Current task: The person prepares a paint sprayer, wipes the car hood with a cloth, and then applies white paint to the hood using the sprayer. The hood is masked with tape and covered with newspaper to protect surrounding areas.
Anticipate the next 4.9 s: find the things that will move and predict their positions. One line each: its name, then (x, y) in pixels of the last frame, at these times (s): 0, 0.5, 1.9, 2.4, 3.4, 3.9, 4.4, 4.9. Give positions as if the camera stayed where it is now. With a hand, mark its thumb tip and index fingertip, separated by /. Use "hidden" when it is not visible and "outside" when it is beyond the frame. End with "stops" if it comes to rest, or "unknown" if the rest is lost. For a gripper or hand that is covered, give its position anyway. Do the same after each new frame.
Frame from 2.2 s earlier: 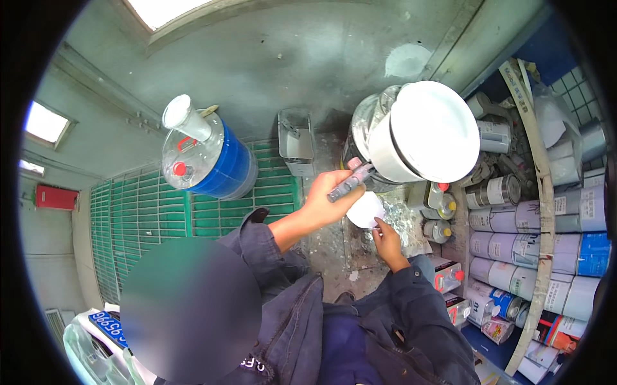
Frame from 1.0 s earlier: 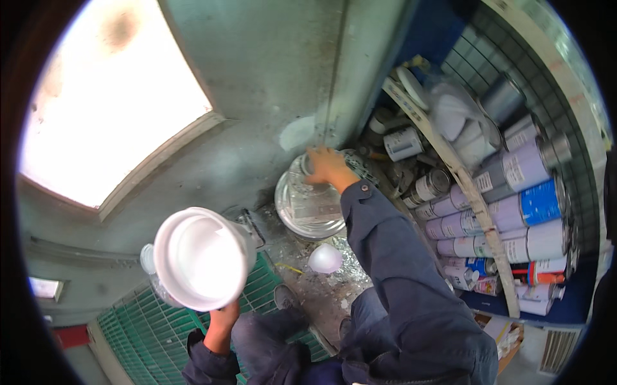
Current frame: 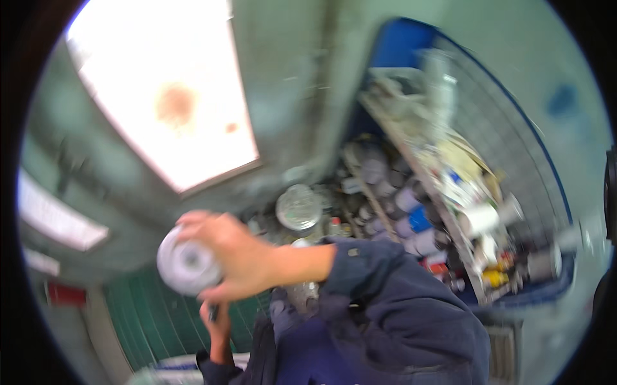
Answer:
spray gun with white cup: (207, 296) (198, 304) (227, 236) (212, 248) (140, 322) (87, 308) (60, 306) hidden
round white cup lid: (190, 260) (169, 304) (196, 209) (171, 224) (115, 313) (69, 291) (44, 292) hidden
pale yellow tack cloth: (453, 159) (453, 159) (453, 159) (455, 162) (242, 202) (98, 308) (69, 316) hidden
left hand: (223, 294)/(223, 297) (218, 317)/(215, 307) (237, 266)/(237, 263) (237, 276)/(237, 276) (152, 336)/(157, 343) (99, 322)/(98, 322) (75, 313)/(70, 324) unknown
right hand: (209, 289)/(183, 237) (199, 324)/(168, 306) (464, 145)/(465, 140) (464, 175)/(466, 167) (209, 223)/(205, 220) (103, 325)/(97, 312) (74, 321)/(74, 319) unknown

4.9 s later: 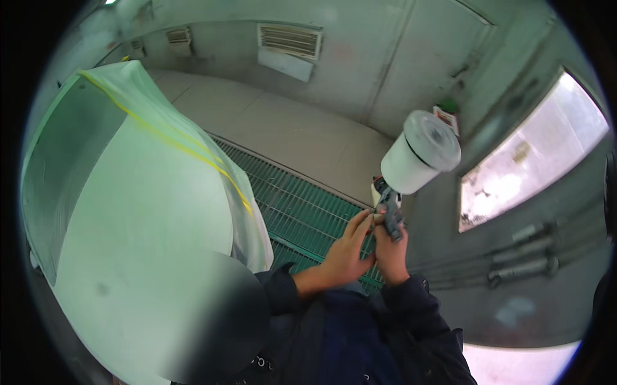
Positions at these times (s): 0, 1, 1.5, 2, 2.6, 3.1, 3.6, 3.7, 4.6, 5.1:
spray gun with white cup: (397, 181) (286, 36) (248, 22) (214, 16) (180, 19) (154, 29) (141, 29) (138, 31) (118, 41) (118, 43)
round white cup lid: (433, 140) (298, 22) (255, 10) (218, 6) (183, 10) (155, 23) (143, 21) (140, 23) (121, 35) (120, 37)
pale yellow tack cloth: (378, 194) (275, 37) (242, 25) (209, 21) (177, 23) (150, 32) (138, 34) (136, 35) (117, 43) (117, 45)
left hand: (371, 252)/(362, 210) (280, 13)/(284, 6) outside outside (157, 6)/(155, 7) (153, 35)/(155, 38) (138, 45)/(141, 49) (134, 46)/(137, 49) (110, 62)/(111, 63) (110, 59)/(109, 60)
right hand: (375, 226)/(376, 213) (289, 48)/(287, 46) (252, 28)/(251, 28) (218, 22)/(216, 21) (181, 25)/(180, 24) (157, 30)/(156, 30) (142, 33)/(141, 33) (139, 34)/(139, 34) (119, 43)/(119, 43) (117, 45)/(117, 45)

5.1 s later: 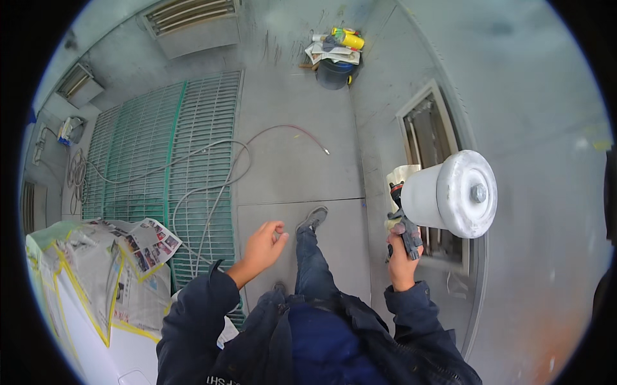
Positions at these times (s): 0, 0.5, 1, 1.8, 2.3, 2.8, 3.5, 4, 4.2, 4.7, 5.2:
spray gun with white cup: (415, 202) (385, 149) (382, 151) (335, 12) (416, 1) (476, 12) (488, 92) (454, 95) (433, 92) (395, 91) (411, 139)
round white cup lid: (469, 193) (420, 149) (412, 137) outside outside hidden (530, 20) (469, 35) (445, 38) (391, 34) (418, 59)
pale yellow tack cloth: (401, 179) (381, 130) (373, 140) (302, 27) (394, 12) (455, 42) (443, 103) (373, 208) (389, 274) (432, 278) (463, 261)
air hose with metal coupler: (249, 144) (249, 144) (271, 142) (245, 188) (272, 199) (266, 189) (332, 215) (345, 226) (340, 230) (329, 231) (356, 213)
left hand: (286, 238)/(282, 228) (314, 154)/(315, 147) (324, 164)/(325, 161) (329, 113)/(321, 114) (396, 116)/(390, 122) (431, 170)/(425, 184) (409, 130)/(386, 101) (380, 234)/(350, 214) (392, 280)/(369, 272) (435, 295)/(425, 293) (461, 263)/(451, 271)
right hand: (395, 234)/(398, 229) (375, 161)/(374, 162) (366, 161)/(366, 160) (321, 50)/(318, 46) (417, 48)/(407, 36) (476, 129)/(475, 115) (484, 173)/(478, 148) (461, 139)/(452, 123) (443, 135)/(427, 128) (409, 135)/(395, 132) (424, 191)/(407, 182)

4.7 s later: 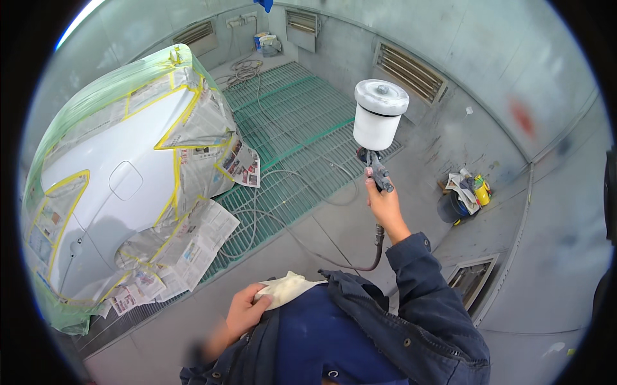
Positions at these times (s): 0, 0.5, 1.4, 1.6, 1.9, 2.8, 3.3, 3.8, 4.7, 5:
spray gun with white cup: (373, 140) (332, 152) (353, 151) (334, 170) (299, 200) (305, 198) (306, 197) (305, 196) (359, 146) (337, 144)
round white cup lid: (382, 95) (344, 97) (369, 95) (356, 105) (309, 126) (320, 121) (322, 122) (318, 120) (373, 92) (362, 88)
pale yellow tack cloth: (287, 289) (291, 267) (263, 306) (275, 293) (296, 278) (300, 275) (298, 271) (300, 272) (224, 277) (206, 296)
air hose with metal coupler: (323, 258) (332, 275) (315, 296) (319, 301) (282, 299) (295, 295) (297, 294) (292, 295) (307, 290) (305, 294)
left hand: (270, 295)/(271, 290) (282, 253)/(275, 254) (248, 286)/(249, 284) (265, 269)/(264, 251) (295, 246)/(290, 226) (299, 243)/(294, 230) (299, 241)/(294, 229) (300, 242)/(293, 222) (219, 311)/(218, 291) (183, 310)/(199, 294)
right hand: (367, 176)/(366, 174) (325, 199)/(326, 191) (337, 197)/(341, 192) (321, 218)/(322, 212) (286, 254)/(298, 224) (296, 249)/(305, 219) (299, 247)/(309, 216) (319, 227)/(305, 221) (345, 195)/(349, 186) (324, 198)/(326, 186)

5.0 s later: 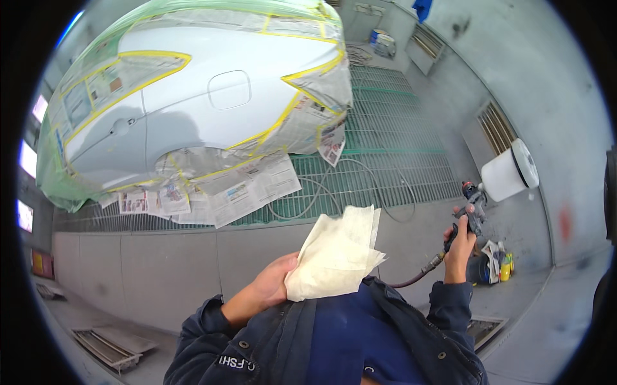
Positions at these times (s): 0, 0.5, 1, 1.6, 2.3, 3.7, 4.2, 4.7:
spray gun with white cup: (492, 185) (412, 126) (311, 85) (264, 78) (252, 86) (267, 97) (258, 114) (238, 121)
round white cup lid: (525, 163) (449, 83) (330, 51) (273, 48) (285, 58) (281, 69) (272, 90) (252, 97)
pale yellow tack cloth: (335, 255) (211, 222) (183, 148) (258, 82) (216, 122) (169, 155) (157, 154) (146, 154)
air hose with metal coupler: (405, 284) (356, 248) (295, 130) (300, 83) (237, 105) (249, 148) (241, 162) (252, 142)
left hand: (300, 261)/(318, 249) (188, 219)/(204, 207) (165, 153)/(173, 147) (249, 93)/(251, 83) (229, 113)/(234, 104) (158, 152)/(169, 156) (146, 151)/(155, 154) (136, 151)/(143, 154)
right hand: (465, 215)/(466, 207) (391, 169)/(389, 162) (300, 105)/(298, 109) (254, 97)/(264, 86) (236, 117)/(249, 108) (257, 113)/(260, 113) (247, 130)/(250, 130) (227, 132)/(233, 134)

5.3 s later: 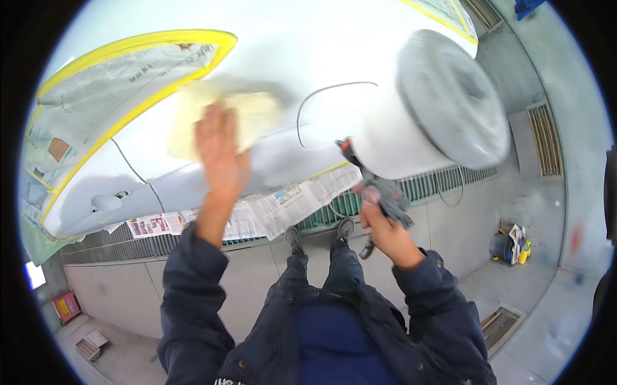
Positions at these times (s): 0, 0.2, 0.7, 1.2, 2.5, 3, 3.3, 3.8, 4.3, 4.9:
spray gun with white cup: (384, 149) (439, 145) (446, 100) (444, 70) (513, 136) (501, 143) (499, 139) (485, 146) (451, 181) (417, 200)
round white cup lid: (455, 98) (533, 108) (530, 61) (537, 31) (546, 132) (524, 138) (520, 135) (514, 133) (493, 167) (460, 195)
pale yellow tack cloth: (220, 120) (301, 79) outside (102, 7) (425, 37) (434, 55) (444, 45) (421, 72) (371, 89) (336, 131)
air hose with metal coupler: (364, 253) (391, 248) (422, 214) (381, 234) (506, 180) (503, 183) (502, 184) (484, 200) hidden hidden
left hand: (244, 144)/(232, 110) (349, 124)/(332, 85) (279, 22)/outside unknown
right hand: (363, 199)/(357, 190) (408, 193)/(401, 183) (427, 153)/(411, 145) (416, 135)/(399, 124) (512, 148)/(496, 150) (500, 153)/(493, 152) (498, 154)/(492, 148) (481, 164)/(475, 159) (441, 196)/(434, 193) (407, 217)/(407, 208)

